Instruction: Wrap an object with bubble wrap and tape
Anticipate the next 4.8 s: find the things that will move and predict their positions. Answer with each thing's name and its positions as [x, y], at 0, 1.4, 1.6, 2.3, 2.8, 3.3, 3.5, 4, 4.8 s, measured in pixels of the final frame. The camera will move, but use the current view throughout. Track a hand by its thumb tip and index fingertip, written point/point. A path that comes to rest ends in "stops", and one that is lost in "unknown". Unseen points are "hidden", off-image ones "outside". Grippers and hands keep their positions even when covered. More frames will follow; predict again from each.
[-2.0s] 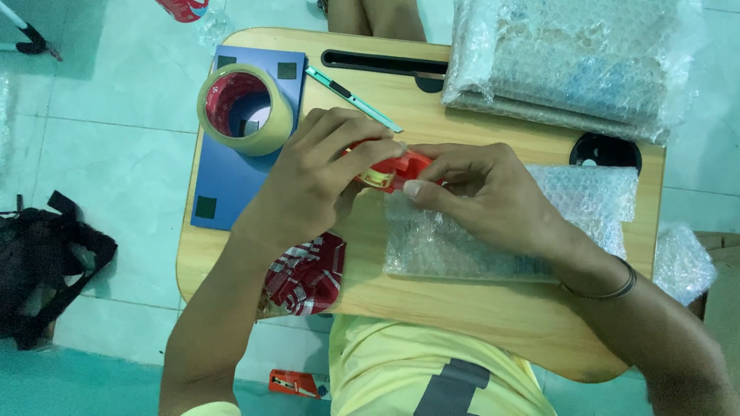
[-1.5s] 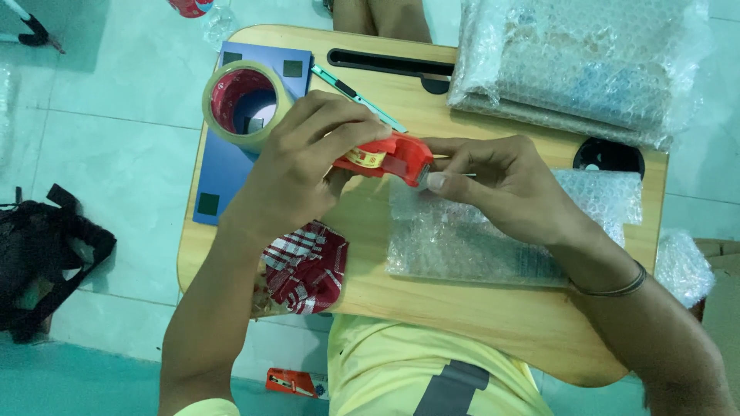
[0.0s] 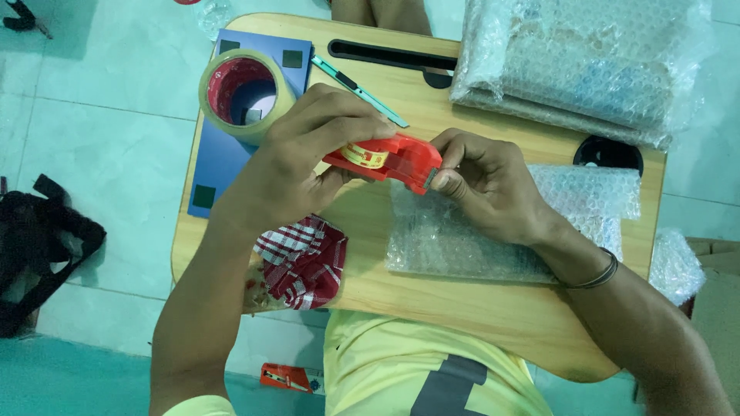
red tape dispenser: [385, 158] [368, 145] [355, 154] stops
small bubble-wrapped package with barcode: [512, 224] [512, 224] [512, 224] [512, 224] [529, 220] stops
left hand: [383, 169]/[391, 128] [400, 196]/[413, 152] [439, 209]/[458, 213] [441, 210]/[439, 213] [427, 210]/[432, 197] [430, 209]/[433, 204] [431, 219]/[426, 229] [438, 249]/[453, 249] [411, 259]/[440, 239]
right hand: [435, 177]/[435, 185] [462, 224]/[442, 203] [464, 243]/[440, 228] [472, 251]/[441, 184] [443, 240]/[439, 202] stops

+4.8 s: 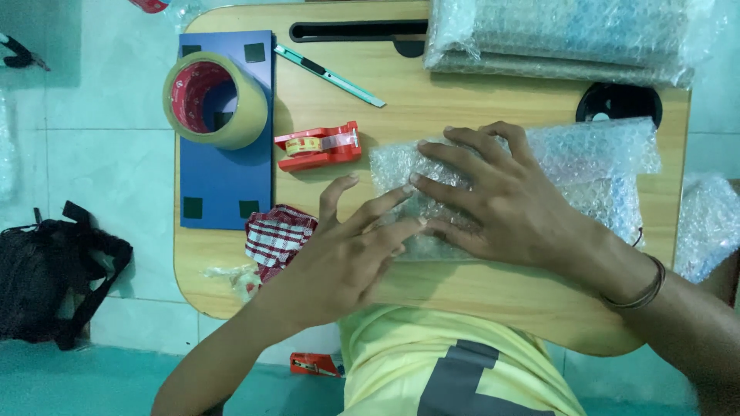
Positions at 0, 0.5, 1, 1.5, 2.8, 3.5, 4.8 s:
red tape dispenser: [318, 147] [318, 147] [318, 147] [338, 156] [339, 161] [331, 142] [331, 142]
left hand: [393, 249]/[418, 226] [312, 174]/[312, 159] [303, 180]/[304, 123] [320, 176]/[324, 154] [318, 190]/[302, 143] [400, 252]/[413, 223] [406, 216]/[399, 226]
right hand: [424, 224]/[417, 184] [422, 233]/[418, 184] [421, 244]/[415, 202] [364, 177]/[354, 144] [431, 157]/[477, 176] [455, 241]/[434, 268] [423, 249]/[420, 191]

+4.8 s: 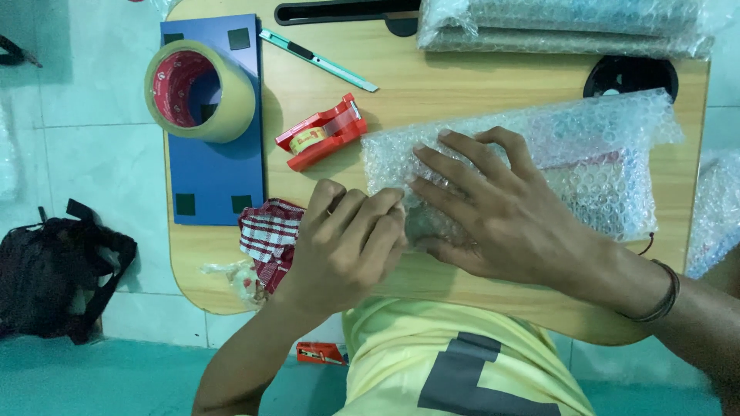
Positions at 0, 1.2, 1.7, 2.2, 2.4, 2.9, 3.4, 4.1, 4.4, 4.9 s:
red tape dispenser: [323, 133] [323, 133] [323, 133] [323, 133] [323, 133] [319, 126] [452, 76] [449, 100] [437, 99] [434, 99]
left hand: [398, 211]/[391, 222] [403, 255]/[399, 236] [402, 266]/[404, 249] [363, 246]/[375, 221] [313, 206]/[285, 177] [314, 146]/[303, 105] [439, 110]/[437, 32] [434, 132]/[445, 63] [405, 125]/[430, 60] [408, 126]/[423, 56]
right hand: [419, 243]/[414, 183] [413, 247]/[405, 193] [409, 245]/[404, 195] [473, 231]/[455, 159] [532, 204]/[532, 126] [698, 124]/[670, 91] [503, 118]/[524, 29] [487, 120]/[490, 101] [506, 110]/[500, 123] [517, 106]/[511, 118]

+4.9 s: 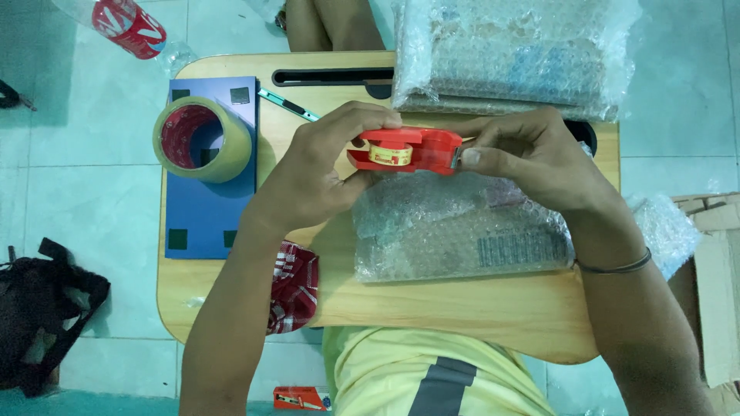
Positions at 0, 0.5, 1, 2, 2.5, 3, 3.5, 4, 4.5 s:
red tape dispenser: [405, 151] [406, 155] [408, 158] [405, 156] [403, 154] [399, 144] [329, 154] [340, 164] [340, 164]
left hand: [385, 172]/[396, 120] [384, 178]/[394, 122] [386, 181]/[395, 125] [363, 179]/[398, 127] [360, 177]/[396, 126] [380, 174]/[383, 118] [329, 175]/[319, 141] [421, 232]/[441, 210] [419, 226]/[434, 219]
right hand: [468, 158]/[465, 167] [466, 164]/[465, 171] [463, 166]/[467, 173] [456, 161]/[469, 173] [454, 161]/[469, 170] [472, 142]/[479, 157] [486, 186]/[474, 187] [454, 222]/[436, 222] [438, 234]/[417, 224]

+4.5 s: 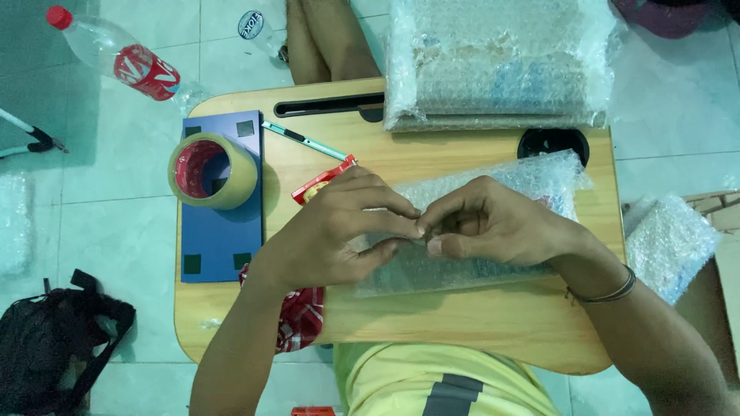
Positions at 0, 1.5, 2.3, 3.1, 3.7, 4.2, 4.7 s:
left hand: [409, 242]/[421, 236] [393, 209]/[397, 213] [420, 219]/[438, 207] [437, 229]/[447, 222] [430, 243]/[450, 243] [418, 274]/[452, 258] [411, 270]/[439, 252]
right hand: [428, 249]/[408, 241] [471, 200]/[465, 161] [449, 253]/[433, 206] [448, 250]/[430, 206] [449, 243]/[430, 204] [444, 248]/[429, 203] [443, 247]/[425, 206]

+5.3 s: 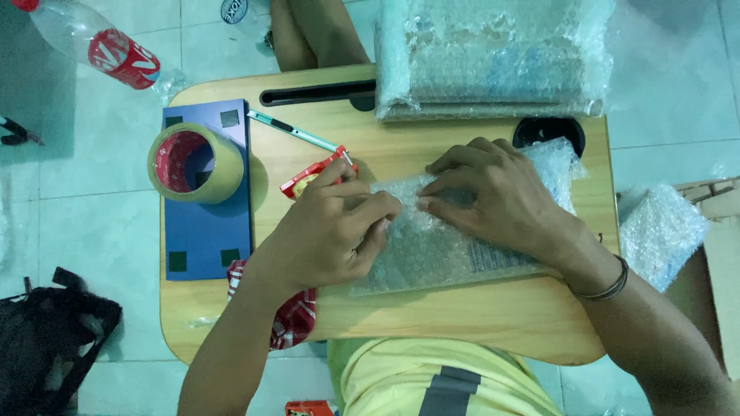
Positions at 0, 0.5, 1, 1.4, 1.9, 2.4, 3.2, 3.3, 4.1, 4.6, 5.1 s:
red tape dispenser: [317, 174] [317, 174] [317, 174] [317, 174] [317, 174] [308, 177] [383, 195] [385, 197] [391, 187] [387, 177] [386, 178]
left hand: [384, 217]/[394, 216] [380, 211]/[385, 211] [381, 207]/[386, 200] [374, 201]/[379, 193] [358, 186]/[359, 178] [323, 196]/[304, 151] [390, 221]/[388, 173] [394, 223]/[394, 172] [376, 208]/[397, 163] [355, 191]/[386, 158] [352, 199]/[380, 155]
right hand: [421, 204]/[428, 194] [419, 209]/[424, 192] [418, 220]/[424, 190] [416, 220]/[427, 186] [444, 169]/[439, 161] [478, 142]/[488, 152] [438, 225]/[445, 167] [432, 237]/[432, 175] [420, 201]/[431, 186] [441, 183]/[452, 192] [453, 186]/[460, 193]

